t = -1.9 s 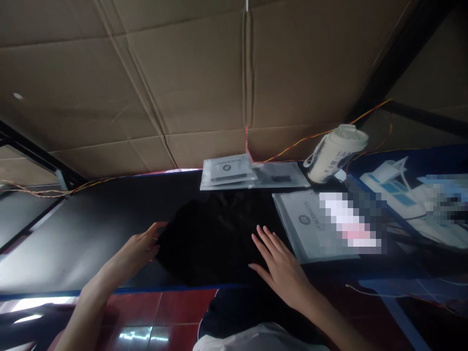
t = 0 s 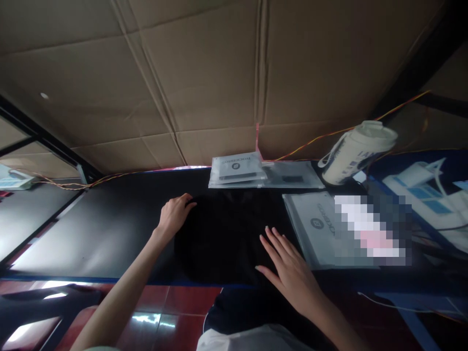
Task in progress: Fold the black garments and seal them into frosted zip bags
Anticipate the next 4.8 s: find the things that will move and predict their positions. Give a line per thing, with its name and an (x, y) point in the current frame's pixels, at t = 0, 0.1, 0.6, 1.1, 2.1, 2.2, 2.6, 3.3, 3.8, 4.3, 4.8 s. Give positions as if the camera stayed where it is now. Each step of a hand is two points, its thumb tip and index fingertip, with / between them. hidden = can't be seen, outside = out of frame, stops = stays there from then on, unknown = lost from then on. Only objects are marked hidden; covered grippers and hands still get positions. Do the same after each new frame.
black garment: (231, 237) (231, 236) (231, 234) (231, 243) (222, 223) stops
left hand: (196, 202)/(193, 200) (195, 202)/(193, 197) (207, 265)/(208, 238) (193, 286)/(209, 266) (180, 215)/(178, 221) (177, 209)/(174, 216) (178, 206)/(177, 205) (174, 210)/(169, 219) (180, 209)/(177, 210) (172, 218)/(169, 214) (172, 220)/(169, 218)
right hand: (260, 266)/(259, 237) (260, 266)/(259, 236) (260, 265)/(259, 235) (305, 299)/(277, 283) (275, 201)/(279, 202) (274, 202)/(278, 202) (277, 202)/(278, 196) (278, 203)/(278, 193) (269, 204)/(265, 195) (231, 223)/(234, 209) (232, 223)/(234, 208)

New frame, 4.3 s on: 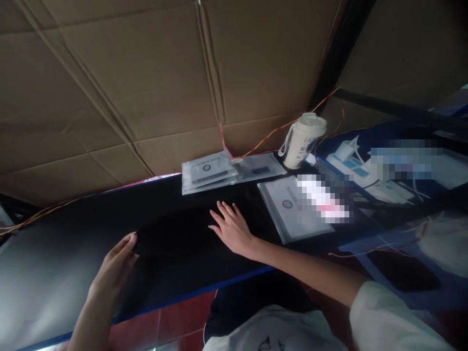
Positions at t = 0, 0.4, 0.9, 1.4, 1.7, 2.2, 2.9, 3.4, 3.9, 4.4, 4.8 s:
black garment: (197, 227) (199, 228) (200, 232) (197, 227) (209, 219) (236, 216) (229, 220) (228, 217) (207, 222) (212, 224) (221, 232)
left hand: (144, 239)/(140, 234) (144, 241)/(141, 239) (146, 249)/(145, 253) (139, 232)/(138, 238) (172, 208)/(167, 207) (235, 208)/(238, 206) (230, 229)/(231, 211) (230, 227)/(230, 209) (190, 201)/(201, 198) (210, 216)/(219, 209) (215, 236)/(217, 223)
right hand: (211, 226)/(211, 211) (212, 226)/(211, 211) (212, 226)/(211, 210) (211, 226)/(212, 210) (213, 220)/(214, 206) (242, 205)/(243, 207) (260, 211)/(264, 210) (257, 215)/(261, 216) (210, 246)/(196, 241) (214, 256)/(203, 253) (229, 255)/(236, 259)

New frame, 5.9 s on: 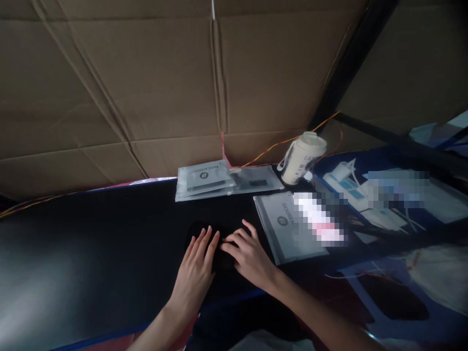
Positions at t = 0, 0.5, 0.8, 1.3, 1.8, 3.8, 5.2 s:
black garment: (214, 246) (215, 252) (201, 254) (167, 253) (252, 269) hidden hidden
frosted zip bag with logo: (288, 226) (288, 226) (283, 224) (264, 234) (245, 233) (250, 242) (262, 272)
left hand: (201, 266)/(220, 236) (198, 276)/(221, 237) (194, 263)/(195, 238) (173, 253)/(164, 249) (243, 283)/(255, 267) (246, 247)/(254, 250) (230, 219)/(235, 227)
right hand: (233, 250)/(219, 250) (260, 230)/(265, 222) (266, 239)/(257, 230) (259, 252)/(246, 245) (250, 251)/(247, 258) (239, 254)/(221, 249) (231, 219)/(230, 223)

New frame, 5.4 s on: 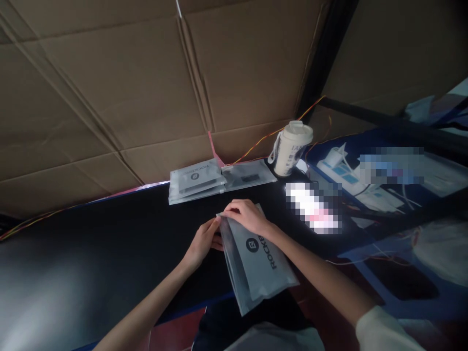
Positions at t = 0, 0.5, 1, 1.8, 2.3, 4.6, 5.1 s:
frosted zip bag with logo: (256, 259) (263, 244) (262, 253) (262, 271) (247, 273) (192, 173) (192, 173)
left hand: (223, 217)/(228, 224) (253, 283)/(256, 308) (260, 293)/(266, 320) unknown
right hand: (223, 211)/(223, 216) (234, 202)/(235, 207) (236, 255)/(244, 224) (246, 282)/(236, 248) (270, 343)/(247, 274) (232, 188)/(213, 162) (235, 197)/(240, 175)

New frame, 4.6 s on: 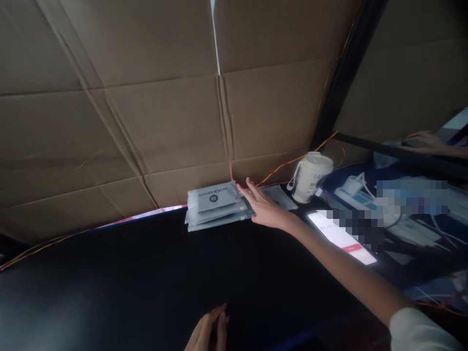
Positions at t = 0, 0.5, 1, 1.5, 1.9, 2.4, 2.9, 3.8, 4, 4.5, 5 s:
frosted zip bag with white label: (274, 200) (268, 202) (276, 214) (284, 228) (281, 228) (281, 228) (279, 249) (261, 235) (255, 240) (266, 233) (291, 257)
right hand: (258, 214)/(239, 187) (260, 224)/(262, 201) (269, 235)/(268, 215) (270, 220)/(267, 213) (269, 222)/(270, 211) (269, 222)/(271, 213) (264, 225)/(264, 224) (276, 225)/(277, 230) (275, 228)/(278, 236) (283, 216)/(278, 215) (323, 272)/(307, 270)

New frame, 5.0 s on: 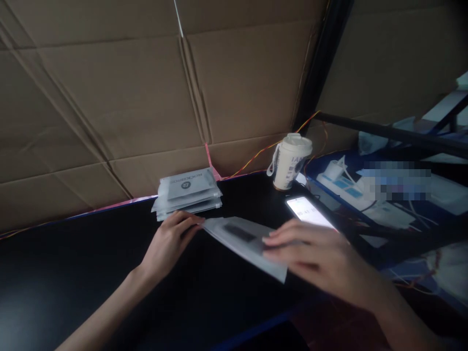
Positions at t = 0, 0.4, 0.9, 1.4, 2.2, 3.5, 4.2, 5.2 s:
frosted zip bag with white label: (245, 244) (247, 270) (247, 266) (238, 261) (248, 259) (252, 268) stops
folded black garment with tag: hidden (240, 270) (235, 263) (228, 260) (235, 260) (236, 266) stops
left hand: (201, 227)/(205, 222) (209, 243)/(212, 234) (225, 256)/(227, 250) (228, 253)/(211, 235) (225, 253)/(214, 239) (232, 259)/(223, 242) (231, 261)/(223, 243) (232, 261)/(226, 252)
right hand: (278, 259)/(259, 258) (248, 334)/(237, 289) (258, 233)/(259, 221) (254, 245)/(246, 231) (258, 247)/(256, 231) (260, 251)/(259, 237) (258, 254)/(257, 244) (259, 252)/(258, 244)

